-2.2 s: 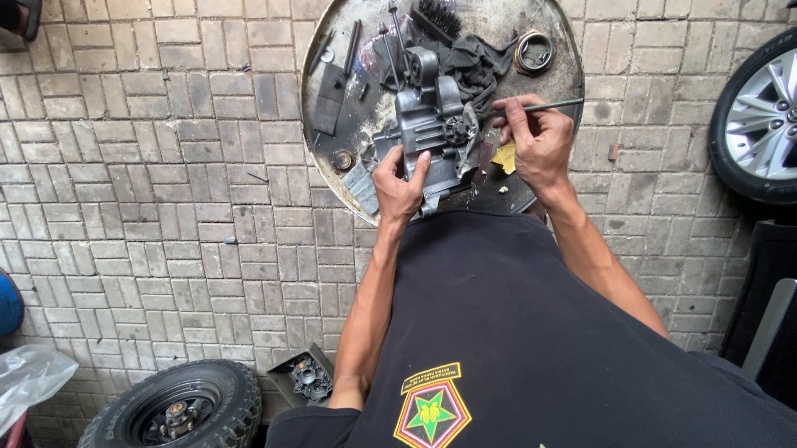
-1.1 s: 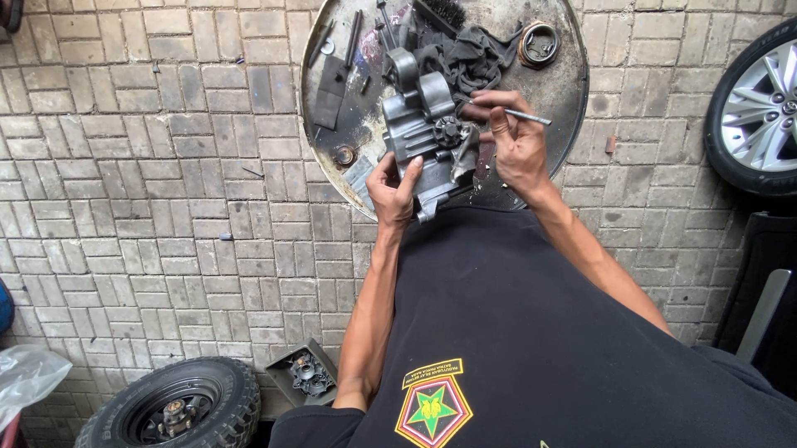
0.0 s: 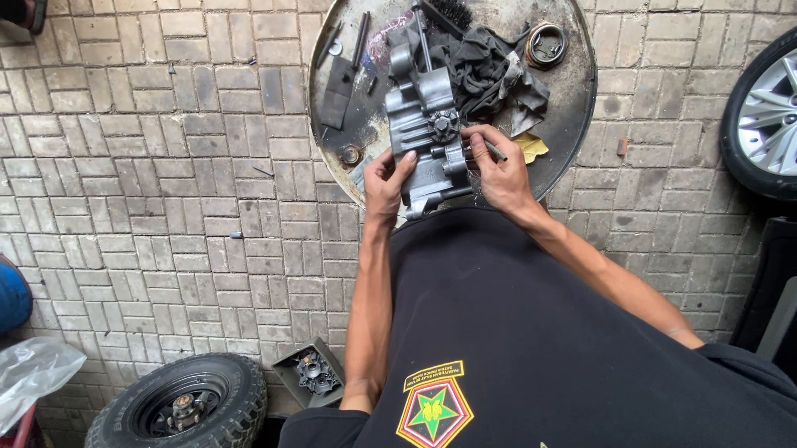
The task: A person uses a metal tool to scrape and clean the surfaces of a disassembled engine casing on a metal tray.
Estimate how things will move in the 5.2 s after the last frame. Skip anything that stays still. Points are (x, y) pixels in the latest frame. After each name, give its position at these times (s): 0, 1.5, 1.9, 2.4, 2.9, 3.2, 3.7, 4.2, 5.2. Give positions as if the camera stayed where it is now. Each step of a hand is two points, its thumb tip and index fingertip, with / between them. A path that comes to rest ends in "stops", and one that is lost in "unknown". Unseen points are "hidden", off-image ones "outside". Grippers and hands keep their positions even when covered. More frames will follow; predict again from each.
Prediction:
thin metal scraper: (487, 144) (490, 110) (479, 113) (495, 91) (477, 133) (472, 133) (466, 143) (472, 147) (477, 142)
left hand: (416, 152)/(416, 149) (429, 206)/(379, 117) (426, 200)/(376, 113) (423, 208)/(384, 114) (428, 212)/(393, 118) (423, 206)/(382, 116) (428, 208)/(385, 118) (425, 205)/(384, 114) (422, 198)/(377, 109)
right hand: (476, 131)/(460, 130) (454, 106)/(458, 108) (447, 109)/(450, 115) (460, 89)/(460, 97) (440, 138)/(445, 145) (446, 141)/(454, 146) (445, 146)/(452, 154) (444, 148)/(452, 155) (442, 140)/(445, 151)

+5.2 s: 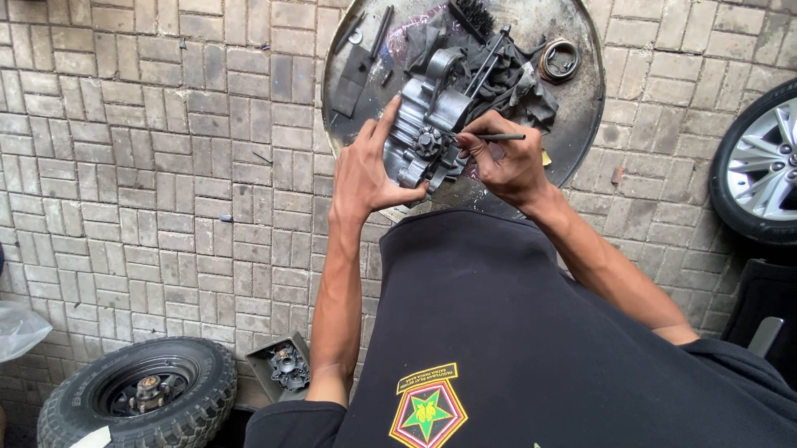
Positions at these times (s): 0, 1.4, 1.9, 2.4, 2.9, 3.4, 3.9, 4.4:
thin metal scraper: (491, 137) (493, 126) (481, 153) (467, 158) (472, 152) (482, 150) (485, 149) (478, 154)
left hand: (428, 189)/(396, 94) (425, 182)/(390, 94) (427, 176)/(387, 91) (438, 176)/(395, 91) (443, 176)/(395, 90) stops
right hand: (457, 131)/(458, 143) (456, 122)/(459, 136) (448, 143)/(449, 154) (432, 148)/(434, 155) (439, 147)/(443, 156) (455, 146)/(458, 157) (458, 145)/(464, 156) (448, 149)/(453, 159)

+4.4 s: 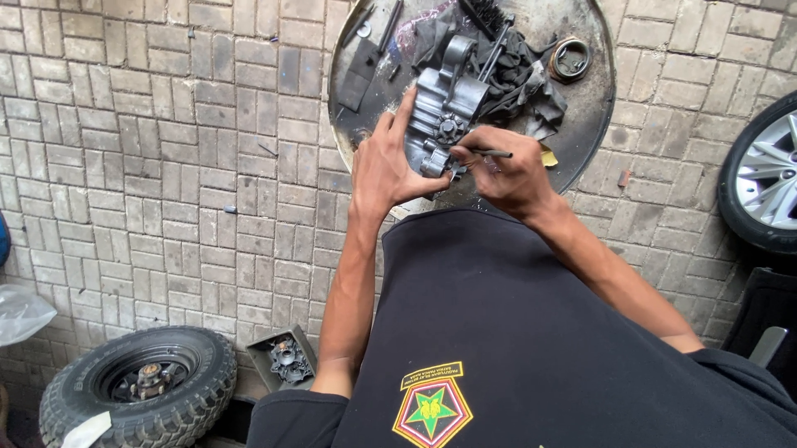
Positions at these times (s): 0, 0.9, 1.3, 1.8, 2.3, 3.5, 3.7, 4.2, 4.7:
thin metal scraper: (483, 152) (505, 154) (493, 178) (495, 173) (492, 176) (496, 143) (495, 142) stops
right hand: (453, 147)/(457, 156) (469, 144)/(472, 149) (460, 163)/(460, 166) (461, 157)/(462, 164) (456, 160)/(457, 165) (468, 137)/(464, 138) (467, 139)/(464, 137) (465, 133)/(464, 135) (463, 134)/(461, 141)

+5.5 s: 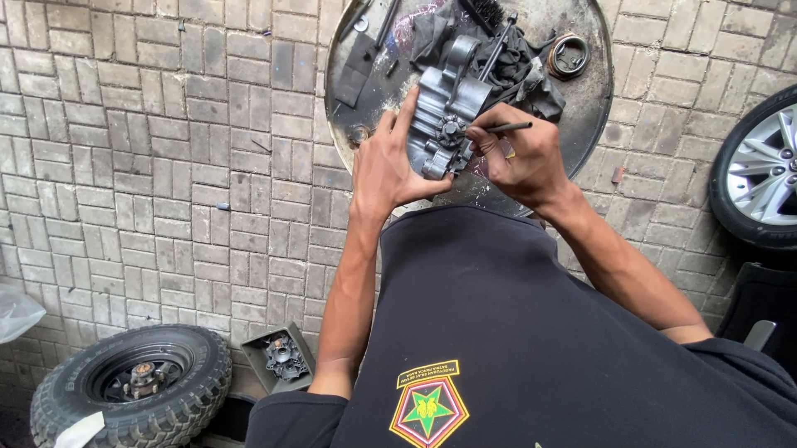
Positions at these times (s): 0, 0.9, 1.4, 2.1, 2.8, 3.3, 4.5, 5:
thin metal scraper: (499, 128) (495, 131) (498, 128) (496, 121) (498, 117) (499, 117) (465, 107) (451, 103)
right hand: (471, 126)/(474, 133) (467, 130)/(470, 137) (466, 128)/(471, 136) (471, 127)/(473, 135) (470, 120)/(472, 130) (473, 120)/(474, 132) (455, 124)/(457, 125) (445, 118)/(454, 129)

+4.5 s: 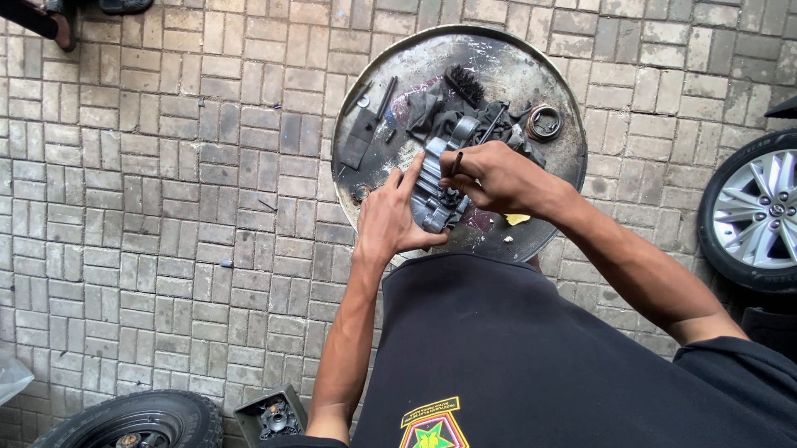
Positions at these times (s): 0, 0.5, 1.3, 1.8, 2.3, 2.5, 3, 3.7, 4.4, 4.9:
thin metal scraper: (456, 165) (443, 162) (437, 158) (435, 159) (448, 149) (450, 154) (453, 152) (454, 149) (466, 139) (465, 137)
right hand: (447, 180)/(449, 181) (439, 175)/(447, 184) (429, 173)/(444, 180) (428, 176)/(446, 174) (440, 160)/(451, 169) (441, 164)/(449, 176) (445, 162)/(451, 170) (442, 164)/(450, 174) (451, 155)/(460, 161) (451, 160)/(458, 161)

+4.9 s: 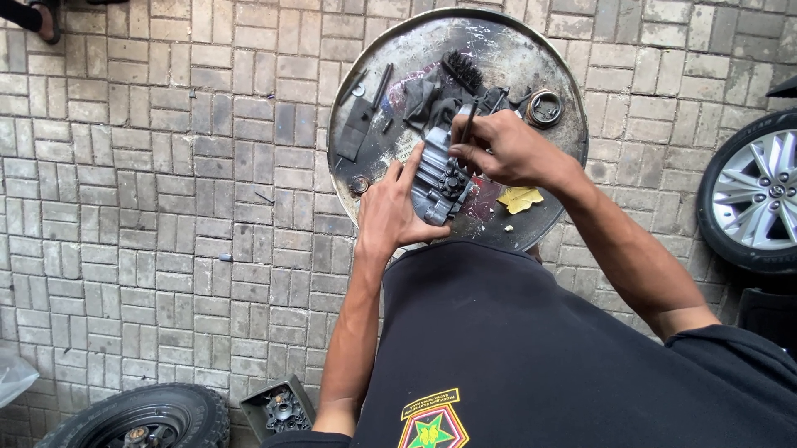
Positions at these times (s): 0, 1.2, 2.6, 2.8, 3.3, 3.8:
thin metal scraper: (466, 128) (486, 152) (479, 144) (482, 144) (458, 152) (452, 154)
right hand: (452, 152)/(460, 153) (459, 161)/(455, 160) (453, 170)/(455, 168) (454, 168)/(454, 166) (447, 175)/(449, 171) (449, 180)/(445, 169)

